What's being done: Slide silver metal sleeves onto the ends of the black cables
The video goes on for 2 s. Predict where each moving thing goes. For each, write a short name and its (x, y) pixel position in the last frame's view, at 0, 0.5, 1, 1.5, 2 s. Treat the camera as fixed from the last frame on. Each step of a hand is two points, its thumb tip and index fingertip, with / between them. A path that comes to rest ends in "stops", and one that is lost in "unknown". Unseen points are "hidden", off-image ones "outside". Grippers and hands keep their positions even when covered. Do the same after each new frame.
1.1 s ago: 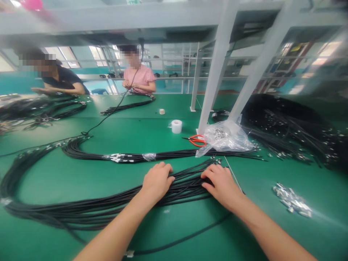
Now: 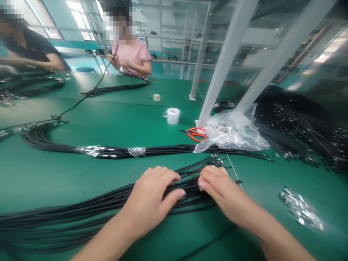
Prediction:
bundle of black cables tied near one end: (84, 220) (99, 210) (100, 209) (99, 208) (84, 215)
left hand: (178, 185)/(177, 182) (181, 193)/(184, 196) (180, 193)/(183, 200) (181, 198)/(183, 201) (164, 184)/(164, 187)
right hand: (201, 180)/(204, 193) (197, 186)/(198, 192) (206, 176)/(207, 188) (208, 173)/(206, 176) (202, 172)/(195, 167)

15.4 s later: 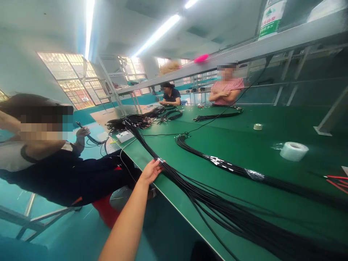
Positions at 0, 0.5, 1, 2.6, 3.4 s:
bundle of black cables tied near one end: (209, 201) (208, 199) (203, 194) (195, 204) (199, 211)
left hand: (159, 158)/(162, 157) (158, 157)/(162, 156) (159, 158)/(162, 157) (169, 153)/(171, 154) unknown

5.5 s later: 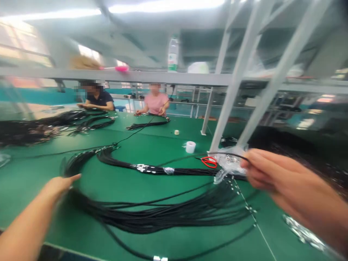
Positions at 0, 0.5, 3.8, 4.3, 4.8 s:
bundle of black cables tied near one end: (130, 217) (141, 225) stops
single black cable: (209, 153) (137, 188) (90, 161) hidden hidden
left hand: (89, 167)/(88, 165) (125, 174)/(130, 173) (137, 144)/(139, 145) (134, 182)/(134, 182) outside/(159, 255)
right hand: (246, 151)/(238, 165) (155, 201)/(148, 200) unknown

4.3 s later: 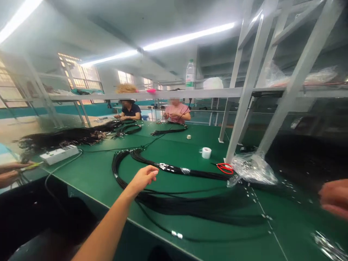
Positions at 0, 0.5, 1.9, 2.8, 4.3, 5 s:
bundle of black cables tied near one end: (169, 205) (169, 205) (165, 200) (162, 195) stops
left hand: (158, 172)/(159, 173) (175, 229)/(176, 226) (187, 212)/(187, 195) (182, 197)/(184, 188) (186, 222)/(188, 221) (235, 214)/(237, 203)

